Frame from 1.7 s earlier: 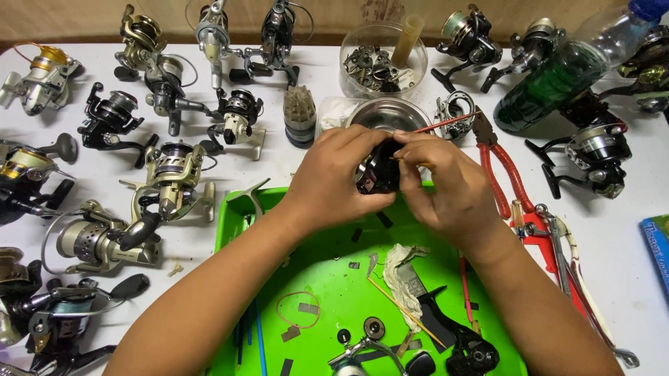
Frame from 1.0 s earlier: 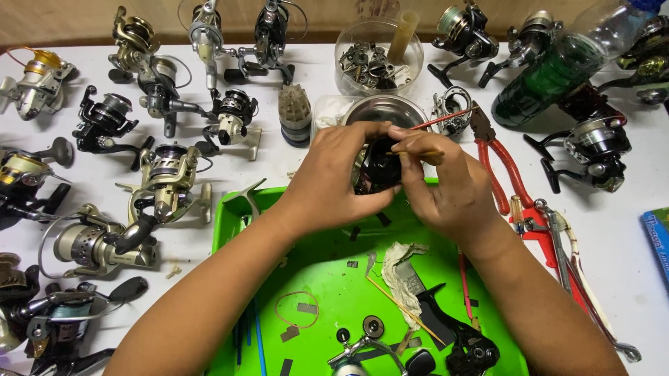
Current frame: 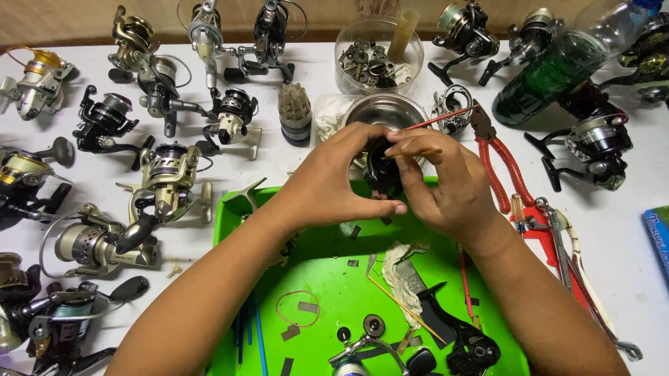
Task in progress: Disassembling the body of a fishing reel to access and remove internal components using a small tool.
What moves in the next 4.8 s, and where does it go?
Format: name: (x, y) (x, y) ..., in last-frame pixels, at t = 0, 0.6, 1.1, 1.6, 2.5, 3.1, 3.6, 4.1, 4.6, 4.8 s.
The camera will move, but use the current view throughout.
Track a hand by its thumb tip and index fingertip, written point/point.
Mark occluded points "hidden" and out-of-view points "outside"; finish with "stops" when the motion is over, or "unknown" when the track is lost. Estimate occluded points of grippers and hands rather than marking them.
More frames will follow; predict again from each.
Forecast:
right hand: (396, 152)/(401, 148) (408, 150)/(415, 146) (395, 155)/(400, 154) (395, 156)/(400, 154) (398, 153)/(403, 153) (392, 155)/(400, 152) (399, 157)/(403, 150) (403, 152)/(411, 148) (397, 154)/(404, 150) (395, 156)/(404, 148)

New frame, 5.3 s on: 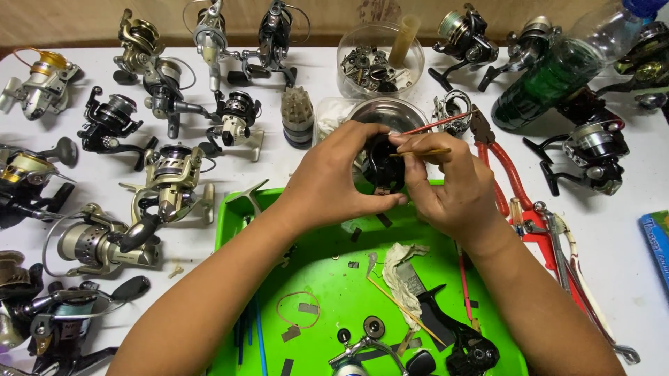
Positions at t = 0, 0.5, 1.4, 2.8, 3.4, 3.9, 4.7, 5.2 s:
thin wooden pick: (420, 153) (408, 162) (419, 158) (417, 158) (421, 154) (417, 158) (415, 157) (420, 154)
left hand: (398, 197)/(386, 131) (395, 196)/(387, 129) (397, 192)/(388, 124) (396, 191)/(387, 123) (393, 189)/(385, 119) (392, 189)/(388, 120) stops
right hand: (408, 151)/(415, 147) (394, 158)/(399, 156) (403, 155)/(411, 153) (399, 157)/(404, 155) (409, 151)/(415, 149) stops

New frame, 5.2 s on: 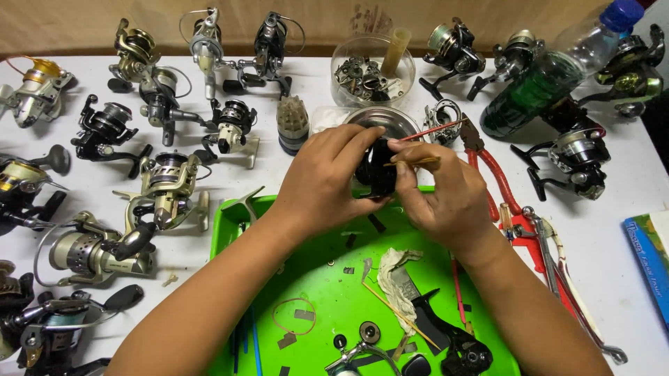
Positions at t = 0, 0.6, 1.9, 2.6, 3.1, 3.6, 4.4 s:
right hand: (399, 162)/(404, 157) (402, 159)/(408, 155) (409, 162)/(420, 152) (400, 159)/(410, 154) (408, 157)/(418, 148) (403, 162)/(416, 155) (399, 170)/(409, 168)

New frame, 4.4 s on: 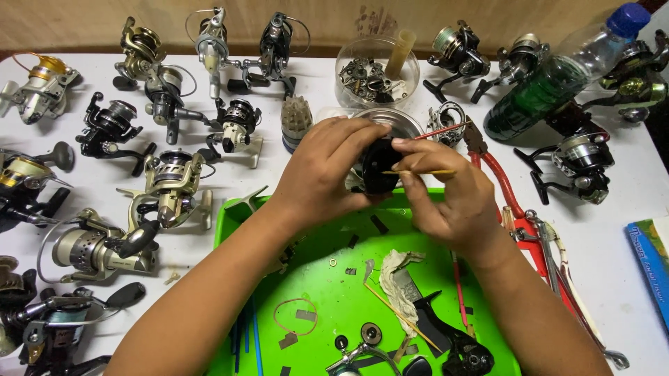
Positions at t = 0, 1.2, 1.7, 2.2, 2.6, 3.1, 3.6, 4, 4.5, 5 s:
black fishing reel rotor: (377, 165) (377, 168) (376, 170) (378, 170) (382, 170) (379, 166) (380, 168) (384, 179) (390, 182) (389, 179)
thin wooden pick: (418, 172) (419, 174) (419, 180) (424, 182) (436, 178) (424, 187) (414, 185) (412, 180) (431, 158) (428, 158)
left hand: (384, 190)/(387, 128) (375, 183)/(387, 129) (382, 186)/(387, 133) (394, 188)/(390, 133) (393, 191)/(388, 130) (386, 188)/(386, 127) (393, 199)/(389, 129) (398, 216)/(402, 140) (399, 222)/(405, 146) (400, 217)/(401, 142)
right hand: (403, 171)/(413, 169) (402, 170)/(411, 172) (400, 174)/(408, 176) (403, 175)/(415, 176) (412, 175)/(427, 173) (402, 178)/(415, 183) (396, 181)/(408, 183) (392, 177)/(404, 177) (414, 158)/(430, 154) (414, 159)/(431, 151)

